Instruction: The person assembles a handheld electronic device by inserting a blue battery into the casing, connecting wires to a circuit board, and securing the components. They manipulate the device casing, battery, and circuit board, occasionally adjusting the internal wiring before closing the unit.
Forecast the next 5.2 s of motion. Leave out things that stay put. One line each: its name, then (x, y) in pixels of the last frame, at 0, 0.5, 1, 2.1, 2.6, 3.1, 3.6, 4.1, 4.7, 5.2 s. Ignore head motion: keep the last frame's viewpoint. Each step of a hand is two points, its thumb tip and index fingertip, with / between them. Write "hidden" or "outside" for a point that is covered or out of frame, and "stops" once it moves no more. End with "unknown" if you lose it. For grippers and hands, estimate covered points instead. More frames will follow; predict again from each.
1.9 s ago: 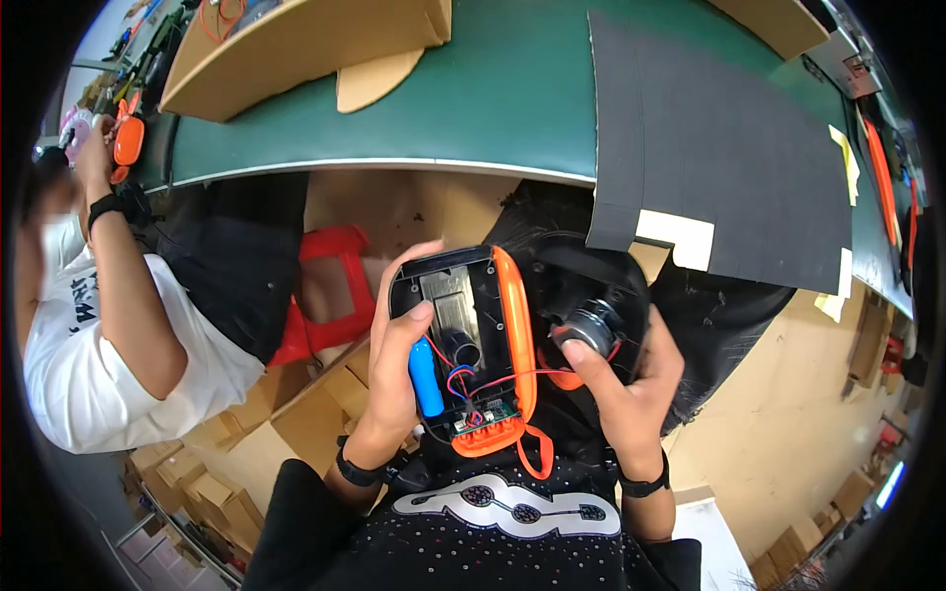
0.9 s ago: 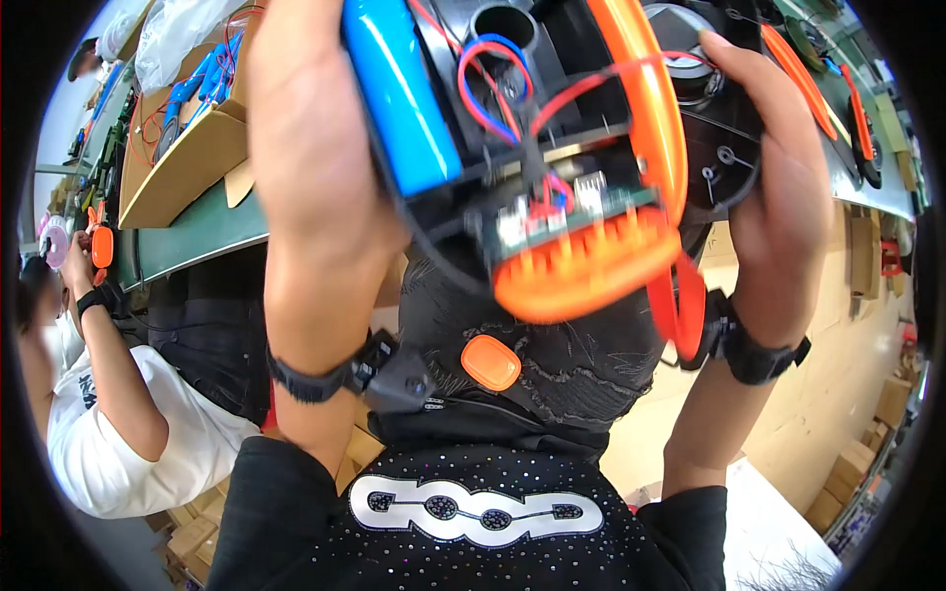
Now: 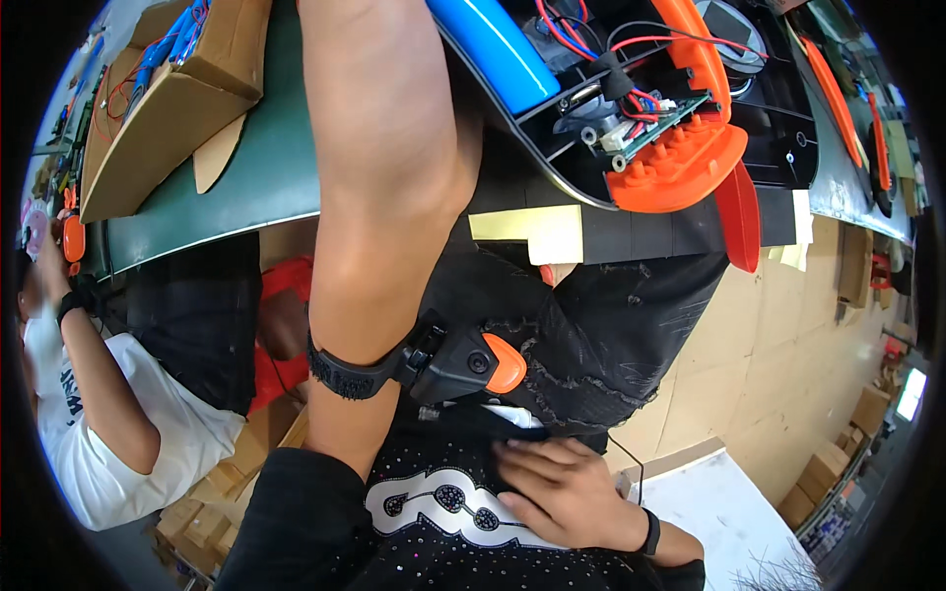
black casing half with orange trim and blue battery: (599, 74) (606, 61) (585, 10) (506, 19) (519, 3) hidden hidden hidden outside (500, 33)
black casing half with speaker: (757, 89) (757, 89) (757, 89) (757, 89) outside hidden hidden hidden hidden (745, 83)
orange plastic end cap: (503, 362) (503, 362) hidden (831, 367) (785, 100) (885, 191) hidden hidden (868, 200) (823, 126)
right hand: (505, 498)/(504, 463) (520, 437)/(511, 404) (498, 391)/(496, 356) (830, 345)/(823, 342) (717, 57)/(712, 52) unknown

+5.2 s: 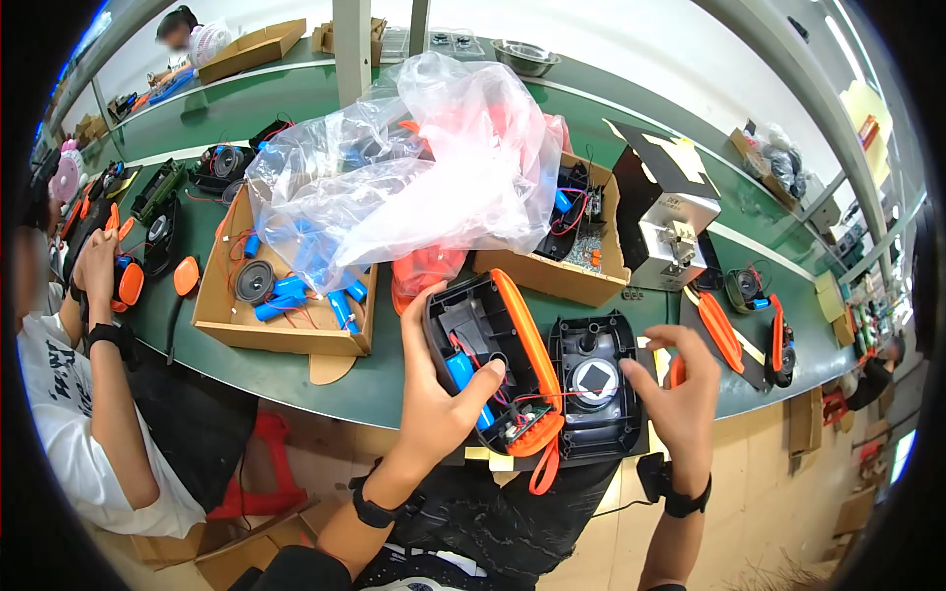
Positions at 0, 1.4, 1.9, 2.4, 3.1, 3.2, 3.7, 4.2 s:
black casing half with orange trim and blue battery: (492, 366) (499, 377) (501, 379) (495, 377) (495, 381) stops
orange plastic end cap: (676, 372) hidden (684, 396) (772, 395) (663, 400) (680, 394) (635, 343) (556, 306)
left hand: (495, 364)/(442, 286) (485, 360)/(456, 294) (485, 359)/(456, 294) (475, 359)/(450, 296) (481, 356)/(456, 296) (483, 354)/(461, 292) (492, 367)/(470, 295) (501, 373)/(474, 298)
right hand: (632, 363)/(653, 332) (599, 392)/(591, 380) (640, 400)/(654, 388) (744, 362)/(771, 336) (657, 360)/(644, 362) (680, 354)/(660, 348) (591, 338)/(616, 326) (540, 302)/(543, 297)

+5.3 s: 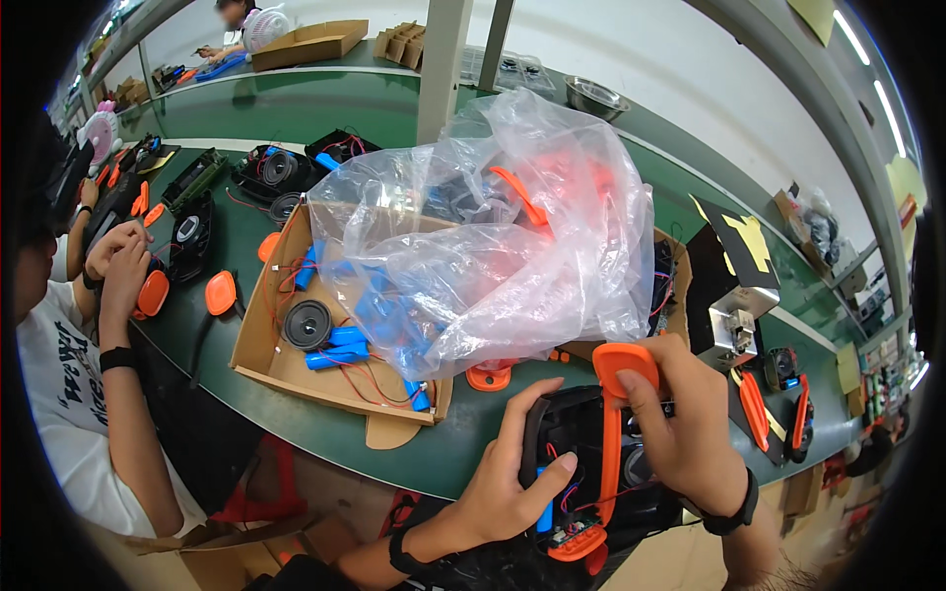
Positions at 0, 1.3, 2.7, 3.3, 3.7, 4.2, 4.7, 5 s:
orange plastic end cap: (625, 369) (572, 395) (570, 390) (572, 387) (569, 393) stops
right hand: (613, 389)/(627, 370) (611, 398)/(596, 378) stops

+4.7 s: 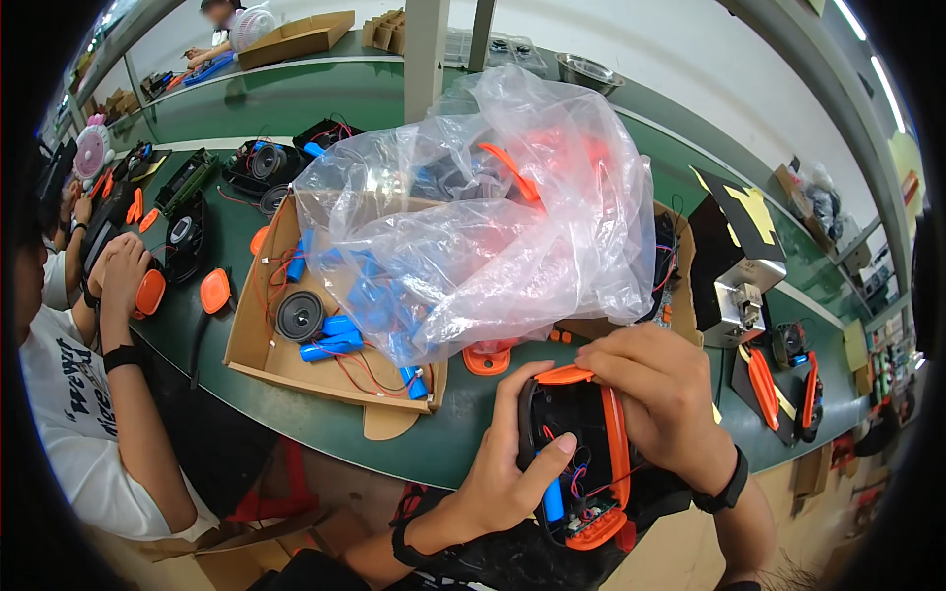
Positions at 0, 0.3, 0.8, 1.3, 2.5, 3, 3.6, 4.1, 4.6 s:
black casing half with speaker: (653, 485) (653, 485) (653, 485) (653, 485) (653, 485) (653, 485) (638, 434) (644, 442) (664, 439)
left hand: (571, 442)/(545, 361) (574, 443)/(549, 364) (574, 443)/(543, 363) (573, 447)/(545, 365) (575, 488)/(550, 406) (575, 451)/(545, 383) (564, 430)/(547, 368) (514, 396)/(565, 368) (517, 387)/(607, 373)
right hand: (615, 378)/(593, 360) (620, 381)/(597, 360) (615, 384)/(594, 361) (613, 387)/(594, 364) (607, 386)/(602, 371) (629, 406)/(630, 369) (642, 446)/(644, 434) (680, 458)/(657, 442) (728, 459)/(683, 424)

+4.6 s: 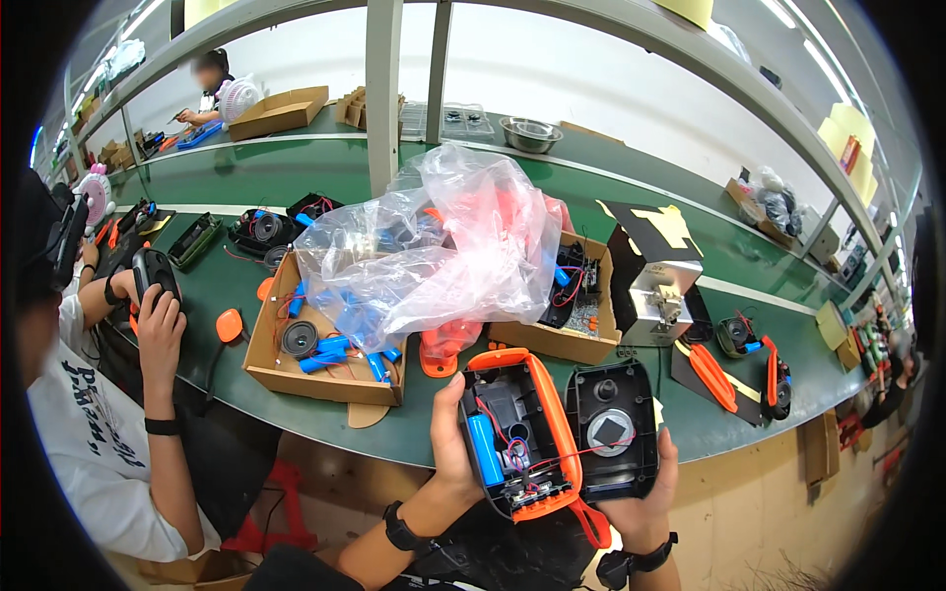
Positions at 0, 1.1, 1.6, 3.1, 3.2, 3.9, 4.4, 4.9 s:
black casing half with orange trim and blue battery: (520, 434) (505, 439) (498, 437) (493, 434) (492, 433) (442, 465) (475, 545) (480, 556)
black casing half with speaker: (612, 430) (558, 439) (547, 441) (549, 449) (549, 449) (500, 476) outside outside
orange plastic end cap: (498, 359) (505, 368) (507, 367) (501, 369) (500, 368) (443, 391) (402, 549) hidden
left hand: (453, 372)/(527, 364) (473, 388)/(488, 369) (474, 391)/(490, 372) (466, 391)/(483, 373) (465, 391)/(482, 372) (430, 460)/(461, 372) outside/(452, 526) outside/(449, 543)
right hand: (664, 429)/(616, 408) (527, 470)/(575, 388) (513, 477)/(562, 392) (503, 474)/(555, 390) (502, 475)/(554, 390) (499, 529)/(562, 429) outside/(505, 538) (494, 587)/(515, 550)

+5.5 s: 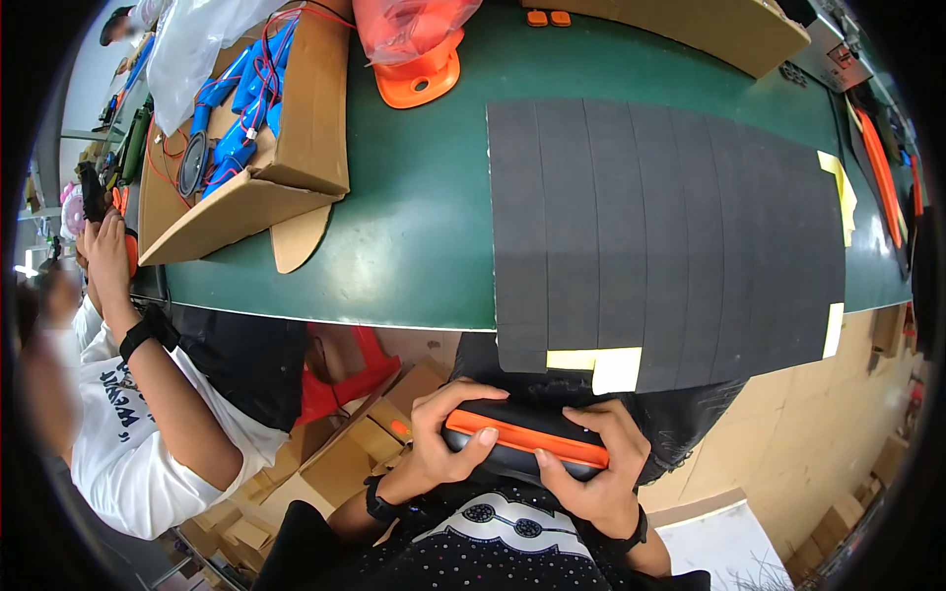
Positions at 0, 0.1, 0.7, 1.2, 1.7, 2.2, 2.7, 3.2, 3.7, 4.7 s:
black casing half with orange trim and blue battery: (529, 424) (528, 421) (558, 438) (623, 481) (670, 450) (597, 470) (573, 444) (588, 472) (568, 449) hidden
black casing half with speaker: (520, 460) (519, 457) (543, 474) (672, 487) (706, 465) (641, 489) (626, 458) (586, 501) (567, 469) hidden
orange plastic end cap: hidden hidden hidden (654, 375) (740, 391) (679, 387) hidden hidden hidden hidden
left hand: (497, 428)/(498, 392) (497, 424)/(497, 390) (516, 389)/(537, 362) (604, 537)/(650, 409) (670, 561)/(676, 407) (612, 538)/(652, 404) (595, 537)/(611, 408) (556, 538)/(577, 455) (561, 489)/(544, 424) (531, 236)/(538, 220)
right hand: (538, 454)/(571, 414) (539, 450)/(571, 411) (562, 491)/(566, 425) (743, 462)/(683, 429) (746, 485)/(707, 416) (649, 534)/(669, 415) (634, 510)/(655, 391) (588, 510)/(616, 439) (563, 466)/(601, 424) unknown

